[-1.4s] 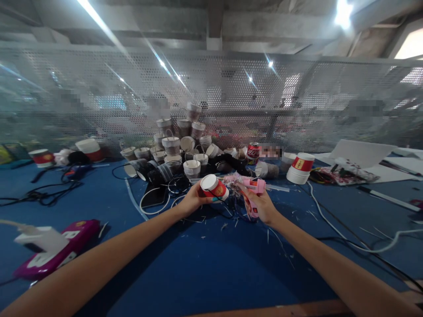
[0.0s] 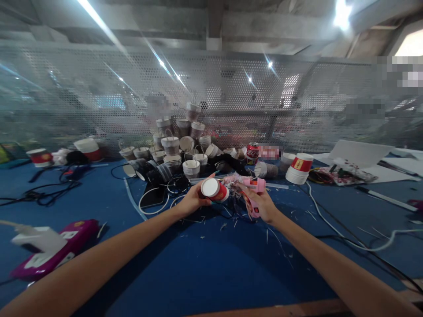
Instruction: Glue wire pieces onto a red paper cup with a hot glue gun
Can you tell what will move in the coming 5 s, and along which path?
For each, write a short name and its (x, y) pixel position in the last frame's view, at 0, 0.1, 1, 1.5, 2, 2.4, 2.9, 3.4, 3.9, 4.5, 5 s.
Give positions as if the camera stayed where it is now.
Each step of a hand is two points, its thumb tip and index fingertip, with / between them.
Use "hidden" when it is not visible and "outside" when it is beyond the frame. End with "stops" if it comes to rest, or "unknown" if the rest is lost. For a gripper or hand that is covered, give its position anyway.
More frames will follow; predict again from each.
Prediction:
pink hot glue gun: (251, 188) (251, 188) (251, 188) (251, 188) (254, 184) (270, 183) (281, 198) stops
thin black wire: hidden hidden hidden hidden hidden (221, 190) (222, 186) (228, 188) stops
left hand: (214, 204)/(216, 175) (214, 205)/(216, 176) (214, 206)/(218, 178) (212, 208)/(218, 179) (214, 208)/(218, 179) (216, 198)/(212, 178) (218, 198)/(213, 182) (218, 201)/(219, 183) (224, 205)/(221, 185) stops
right hand: (242, 189)/(235, 188) (243, 190)/(236, 189) (242, 189)/(236, 188) (243, 189)/(233, 185) (247, 185)/(238, 183) (270, 190)/(282, 182) (224, 202)/(228, 191) (240, 188)/(247, 200) (243, 182)/(250, 198) (241, 186)/(247, 195) (241, 186)/(247, 195)

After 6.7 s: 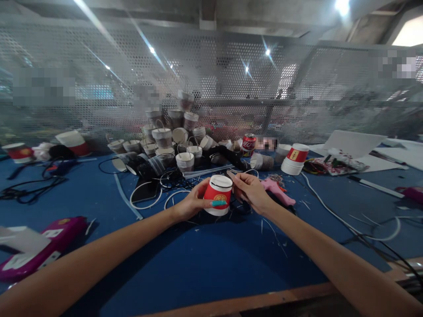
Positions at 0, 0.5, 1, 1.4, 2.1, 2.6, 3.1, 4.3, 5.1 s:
red paper cup: (218, 195) (219, 196) (220, 197) (220, 198) (222, 202) (222, 200) (208, 185) (203, 179) (204, 180)
pink hot glue gun: (276, 189) (276, 189) (276, 189) (276, 189) (276, 189) (276, 189) (276, 189) hidden (253, 176)
thin black wire: (227, 187) (227, 189) (227, 192) (228, 194) (228, 197) (228, 195) (219, 176) (208, 169) (209, 170)
left hand: (216, 205)/(221, 182) (217, 207)/(222, 183) (215, 208)/(224, 183) (215, 208)/(224, 186) (216, 211)/(223, 188) (214, 209)/(223, 187) (201, 190)/(214, 181) (204, 190)/(207, 176) (203, 190)/(210, 177)
right hand: (232, 176)/(238, 188) (232, 176)/(237, 188) (233, 176)/(237, 187) (235, 173)/(237, 178) stops

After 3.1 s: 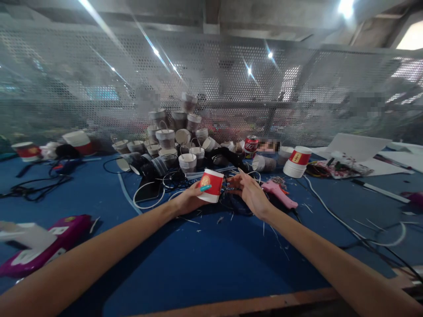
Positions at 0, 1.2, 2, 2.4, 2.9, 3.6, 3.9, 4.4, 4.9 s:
pink hot glue gun: (278, 192) hidden (256, 178) stops
thin black wire: (221, 177) (210, 170) (212, 171) (214, 174) stops
left hand: (204, 191)/(217, 182) (206, 191)/(209, 177) (205, 191)/(212, 178) stops

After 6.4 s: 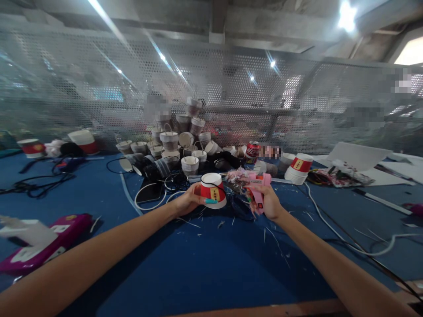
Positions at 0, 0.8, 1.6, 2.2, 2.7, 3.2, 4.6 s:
red paper cup: (213, 191) (214, 194) (214, 197) (214, 201) (215, 203) (214, 192) (218, 191)
pink hot glue gun: (256, 184) (255, 184) (253, 184) (252, 185) (251, 186) (264, 175) (283, 202)
thin black wire: (217, 186) (217, 189) (216, 196) (216, 200) (217, 203) (219, 186) (227, 183)
left hand: (207, 204)/(217, 187) (207, 207)/(218, 189) (207, 210)/(219, 189) (206, 213)/(220, 191) (206, 214)/(222, 190) (208, 206)/(218, 189) (215, 201)/(222, 186)
right hand: (252, 187)/(249, 193) (252, 187)/(249, 196) (252, 188)/(245, 196) (251, 189)/(246, 197) (251, 189)/(246, 199) (260, 182)/(263, 180) (246, 183)/(246, 195)

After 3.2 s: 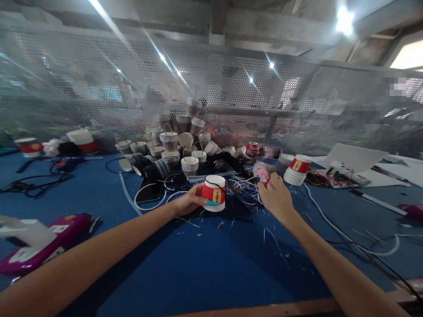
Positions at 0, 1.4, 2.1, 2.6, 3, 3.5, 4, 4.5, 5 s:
pink hot glue gun: (263, 175) (282, 202) stops
thin black wire: (219, 187) (227, 183) (226, 184) (226, 185) (227, 187) (228, 188) (224, 185) (225, 186) (227, 190)
left hand: (208, 206)/(218, 189) (215, 202)/(221, 187) (215, 205)/(223, 192) (217, 204)/(223, 193) (217, 208)/(225, 195) (216, 207)/(224, 193) (220, 200)/(219, 183) (219, 204)/(221, 185) (220, 208)/(225, 186)
right hand: (260, 183)/(263, 180) (246, 184)/(246, 196) (242, 185)/(250, 200) (241, 187)/(250, 203) (240, 188)/(249, 202) (239, 189)/(248, 203) (239, 194)/(249, 207) (240, 188)/(249, 203) (240, 187)/(246, 199)

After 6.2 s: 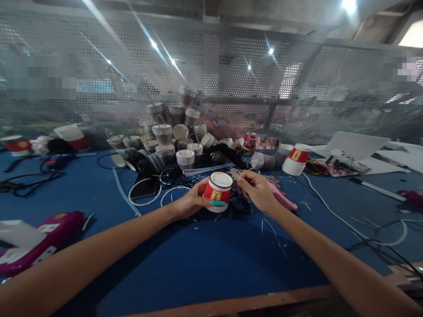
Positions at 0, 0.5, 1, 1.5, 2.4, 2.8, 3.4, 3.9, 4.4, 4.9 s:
red paper cup: (218, 192) (219, 193) (219, 195) (220, 197) (221, 201) (221, 202) (217, 193) (217, 193) (219, 195) (211, 181)
thin black wire: (224, 188) (225, 189) (225, 191) (226, 194) (225, 197) (225, 197) (223, 188) (222, 188) (224, 191) (218, 176)
left hand: (216, 205)/(222, 182) (216, 207)/(224, 182) (216, 208)/(224, 185) (214, 210)/(226, 188) (213, 213)/(226, 194) (213, 214)/(226, 193) (213, 207)/(222, 185) (212, 207)/(220, 183) (216, 210)/(223, 182) (214, 193)/(212, 174)
right hand: (237, 177)/(242, 188) (235, 178)/(240, 188) (234, 178)/(239, 187) (234, 178)/(239, 188) (233, 178)/(239, 188) (232, 178)/(237, 189) (246, 174)/(249, 188) (244, 173)/(249, 186) (242, 174)/(247, 186) (246, 174)/(252, 187)

